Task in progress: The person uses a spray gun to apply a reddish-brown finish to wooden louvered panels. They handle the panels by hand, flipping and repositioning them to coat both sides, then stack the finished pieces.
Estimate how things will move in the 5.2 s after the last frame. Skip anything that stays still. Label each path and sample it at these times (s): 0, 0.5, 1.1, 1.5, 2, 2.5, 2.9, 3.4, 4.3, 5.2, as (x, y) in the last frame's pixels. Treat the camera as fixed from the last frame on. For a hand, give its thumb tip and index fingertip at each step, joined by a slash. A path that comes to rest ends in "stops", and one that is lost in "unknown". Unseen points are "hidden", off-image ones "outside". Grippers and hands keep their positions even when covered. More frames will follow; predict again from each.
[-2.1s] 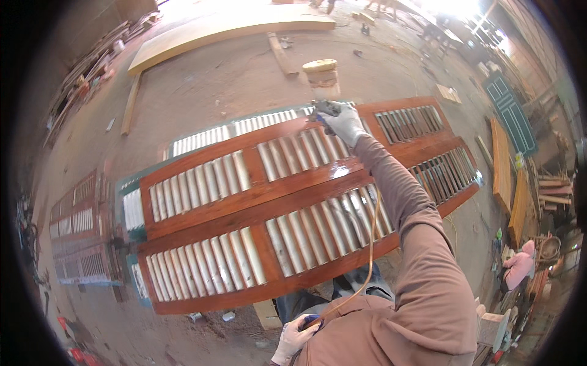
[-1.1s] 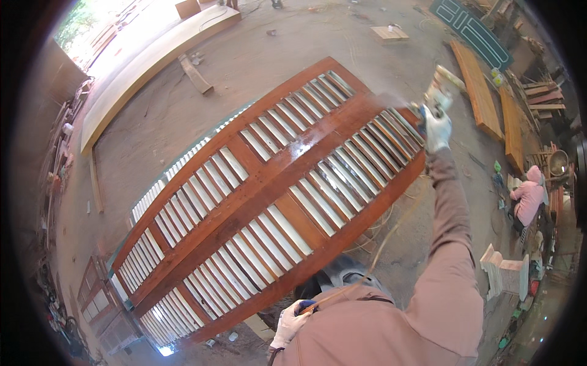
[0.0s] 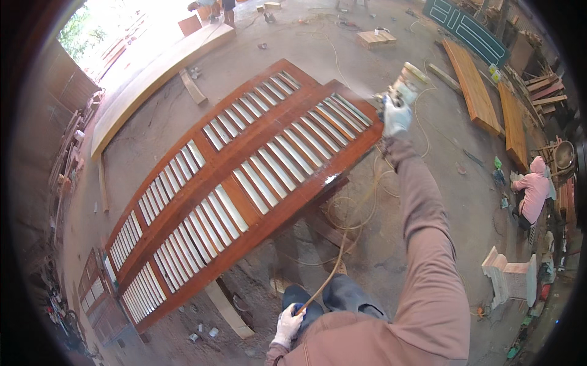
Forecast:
spray gun with paint cup: (397, 95) (489, 175) (355, 260) (329, 268) (309, 252) (310, 256) (310, 256) (310, 256) hidden hidden
thin orange air hose: (342, 252) (445, 274) (389, 219) (342, 240) (317, 227) (335, 244) stops
reddish-brown louvered wooden panel: (197, 238) (197, 238) (197, 238) (197, 238) (197, 238) (197, 238) (197, 238) (197, 238) (196, 252) (200, 253)
left hand: (304, 310)/(303, 308) (374, 277)/(368, 255) (367, 252)/(375, 253) (339, 289)/(341, 288) (338, 326)/(335, 328) (339, 327)/(337, 330) (302, 348)/(307, 345) (255, 360)/(263, 348) (196, 302)/(196, 288) (198, 307)/(203, 292)
right hand: (388, 95)/(390, 97) (480, 189)/(480, 180) (380, 262)/(372, 255) (348, 267)/(343, 263) (323, 248)/(320, 244) (342, 268)/(341, 262) (327, 287)/(331, 282) (255, 283)/(253, 276) (193, 196)/(194, 186) (204, 185)/(208, 179)

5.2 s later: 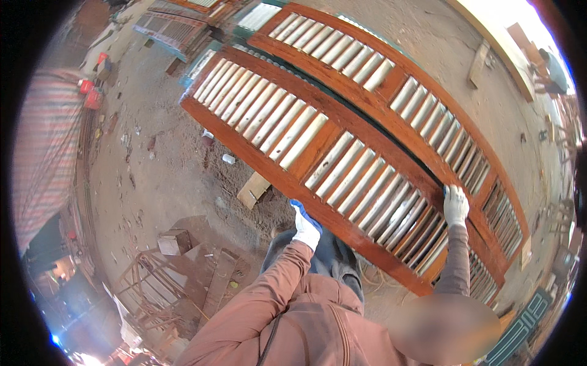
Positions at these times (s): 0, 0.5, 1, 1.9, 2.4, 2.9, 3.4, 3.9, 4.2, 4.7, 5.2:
reddish-brown louvered wooden panel: (369, 194) (372, 197) (375, 186) (320, 169) (182, 118) (141, 86) (128, 67) (133, 46) (140, 38) (152, 31) (158, 33)
left hand: (290, 201)/(307, 193) (286, 203)/(307, 189) (301, 203)/(313, 192) (245, 186)/(248, 174) (154, 149)/(157, 139) (126, 117)/(129, 110) (117, 95)/(121, 90) (119, 68)/(121, 64) (126, 55)/(128, 52) (135, 42)/(137, 40) (141, 44)/(144, 42)
right hand: (445, 187)/(450, 188) (452, 201)/(451, 190) (456, 190)/(460, 189) (427, 165)/(427, 173) (256, 60)/(265, 72) (181, 31)/(189, 30) (154, 23)/(158, 23) (163, 17)/(166, 16) (170, 13)/(174, 12) (179, 15)/(182, 15) (185, 18)/(188, 21)

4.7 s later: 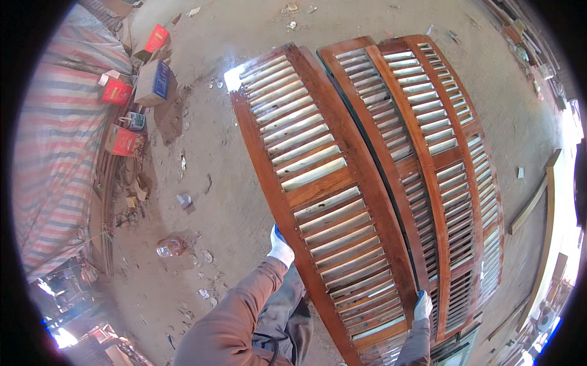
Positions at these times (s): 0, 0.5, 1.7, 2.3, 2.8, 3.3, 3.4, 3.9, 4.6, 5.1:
reddish-brown louvered wooden panel: (349, 258) (351, 245) (350, 248) (370, 264) stops
left hand: (279, 221)/(289, 224) (285, 210)/(296, 213) (281, 201)/(288, 204) (254, 233)/(247, 220) (289, 316)/(286, 304) (338, 347)/(331, 344) (336, 346)/(328, 343) outside/(404, 364) (407, 356)/(407, 353) (432, 337)/(427, 334)
right hand: (420, 296)/(421, 292) (416, 282)/(412, 282) (413, 273)/(407, 275) outside/(293, 362) outside outside outside outside outside outside

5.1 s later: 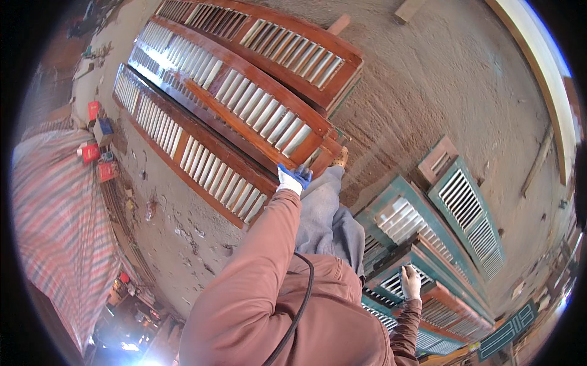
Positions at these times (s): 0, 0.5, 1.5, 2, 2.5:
left hand: (277, 164)/(294, 168) (290, 157)/(307, 153) (314, 132)/(327, 131) (306, 46)/(317, 39) (297, 22)/(304, 21)
right hand: (403, 268)/(403, 269) (441, 222)/(439, 225) (433, 10)/(434, 13) outside/(451, 2) outside

